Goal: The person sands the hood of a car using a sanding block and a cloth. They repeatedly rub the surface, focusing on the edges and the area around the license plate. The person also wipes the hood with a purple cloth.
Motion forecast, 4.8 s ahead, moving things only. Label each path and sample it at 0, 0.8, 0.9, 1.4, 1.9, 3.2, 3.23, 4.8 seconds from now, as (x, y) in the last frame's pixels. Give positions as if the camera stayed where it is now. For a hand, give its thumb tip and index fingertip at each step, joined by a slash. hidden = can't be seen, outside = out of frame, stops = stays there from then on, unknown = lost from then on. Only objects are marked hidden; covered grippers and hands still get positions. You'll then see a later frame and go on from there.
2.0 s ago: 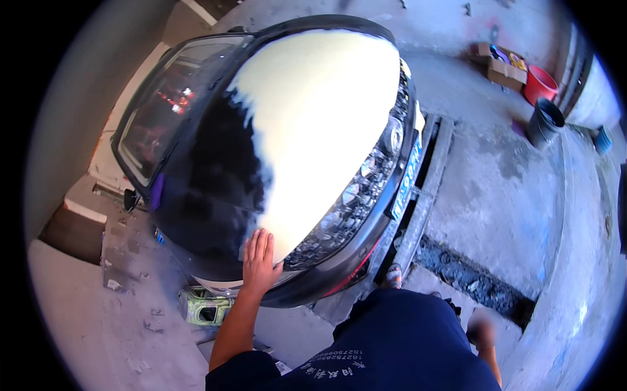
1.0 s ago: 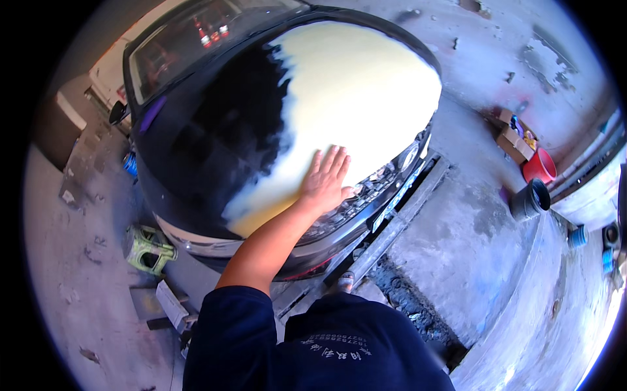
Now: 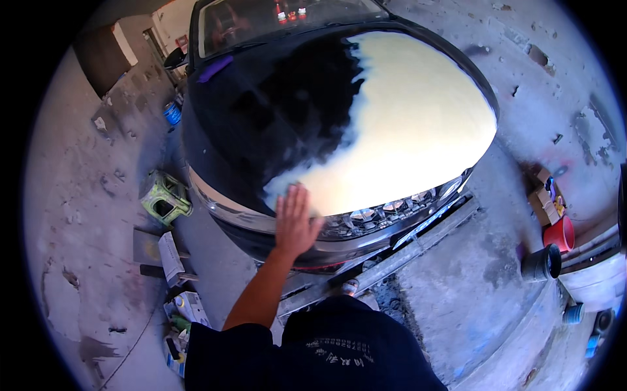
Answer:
flat black sanding block: hidden (426, 353) (426, 356) (413, 366) (407, 363) hidden hidden (446, 343)
left hand: (317, 216)/(302, 188) (280, 173)/(261, 150) (273, 155)/(251, 138) (316, 173)/(298, 145) (336, 194)/(319, 162) (334, 187)/(305, 161) (335, 191)/(307, 164) (402, 202)/(398, 167)
right hand: (425, 356)/(427, 356) (425, 361)/(425, 365) (426, 362)/(425, 367) (409, 369)/(411, 370) (403, 369)/(405, 368) (407, 371)/(407, 370) (408, 370)/(408, 369) (440, 350)/(436, 348)

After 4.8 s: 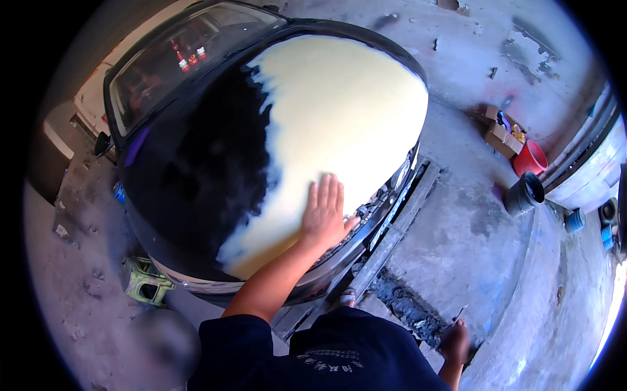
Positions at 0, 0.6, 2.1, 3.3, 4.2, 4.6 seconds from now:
flat black sanding block: (458, 319) (527, 360) (453, 301) hidden hidden hidden
left hand: (355, 215)/(337, 182) (320, 168)/(304, 140) (327, 168)/(305, 139) (299, 142)/(274, 123) (331, 136)/(302, 112) (374, 190)/(357, 157)
right hand: (455, 327)/(450, 327) (546, 346)/(477, 370) (451, 282)/(445, 288) (417, 361)/(417, 364) (416, 359)/(418, 354) (429, 356)/(431, 352)

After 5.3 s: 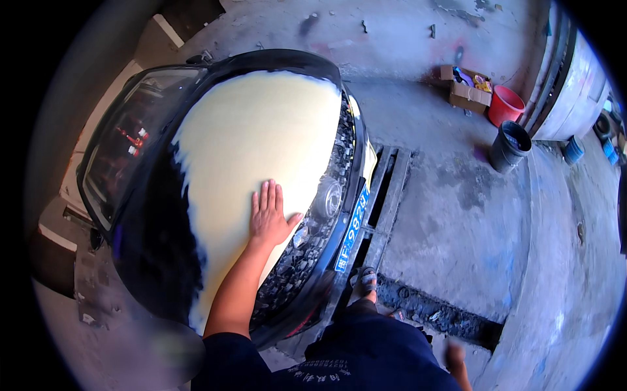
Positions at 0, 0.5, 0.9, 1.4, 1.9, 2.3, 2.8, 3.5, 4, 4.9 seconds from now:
flat black sanding block: hidden hidden hidden hidden hidden hidden (433, 364) (449, 350) (454, 347) (455, 340)
left hand: (303, 212)/(280, 183) (336, 140)/(316, 116) (347, 126)/(344, 106) (328, 184)/(334, 164) (310, 213)/(309, 190) (332, 170)/(331, 147) (334, 153)/(339, 134) (296, 234)/(300, 214) (268, 276)/(265, 256) (219, 276)/(253, 260)
right hand: (452, 346)/(453, 343) (454, 347)/(454, 344) (449, 360)/(451, 354) (451, 356)/(452, 350) (454, 350)/(455, 346) (448, 359)/(450, 354) (441, 361)/(437, 364) (453, 347)/(450, 350) (458, 340)/(452, 347) (459, 339)/(456, 346)

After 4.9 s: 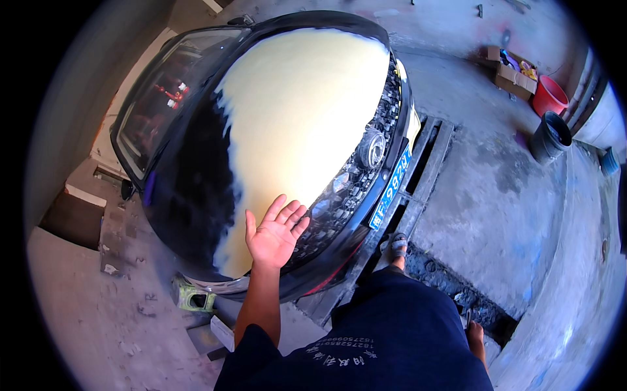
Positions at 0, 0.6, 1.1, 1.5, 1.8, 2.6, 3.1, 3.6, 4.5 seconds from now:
flat black sanding block: (468, 322) (473, 319) hidden hidden hidden (488, 306) hidden hidden (518, 188)
left hand: (247, 210)/(286, 195) (236, 211)/(247, 222) (253, 214)/(253, 211) (267, 213)/(253, 201) (298, 190)/(269, 177) (338, 176)/(320, 153) (274, 162)/(243, 166) (277, 97)/(249, 108) (355, 79)/(327, 72)
right hand: (472, 321)/(468, 329) (473, 322)/(474, 323) (473, 324)/(475, 318) (478, 325)/(480, 319) (480, 325)/(481, 320) (483, 307)/(484, 310) (484, 306)/(486, 310) (502, 264)/(504, 271) (516, 188)/(518, 191)

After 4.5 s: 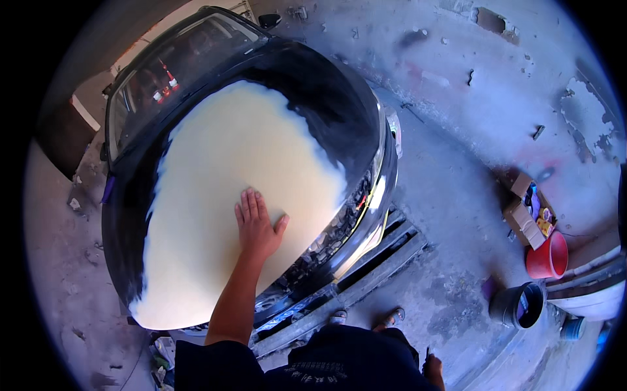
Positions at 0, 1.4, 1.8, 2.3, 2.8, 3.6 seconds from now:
flat black sanding block: (427, 360) hidden (499, 217) (478, 182) (456, 151) (432, 128)
left hand: (282, 220)/(253, 197) (361, 137)/(331, 117) (371, 179)/(347, 163) (359, 118)/(328, 118) (332, 180)/(304, 182) (326, 186)/(309, 215)
right hand: (425, 359)/(424, 362) (482, 271)/(484, 272) (495, 209)/(496, 217) (487, 200)/(489, 199) (457, 151)/(461, 154) (435, 131)/(437, 129)

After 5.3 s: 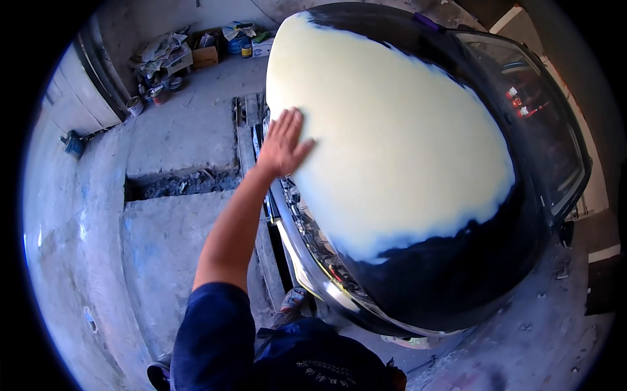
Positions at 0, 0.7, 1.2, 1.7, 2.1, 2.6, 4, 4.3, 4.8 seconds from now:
left hand: (317, 144)/(301, 114) (376, 278)/(378, 237) (326, 176)/(304, 143) (376, 292)/(355, 258) (395, 279)/(387, 241) (390, 151)/(365, 115) (396, 325)/(402, 293) (404, 266)/(399, 226) (424, 330)/(436, 292)
right hand: (386, 371)/(388, 374) (389, 370)/(391, 372) (379, 381)/(382, 383) (378, 380)/(382, 380) (374, 380)/(377, 381) (370, 373)/(371, 375) outside outside (362, 389)/(361, 389)

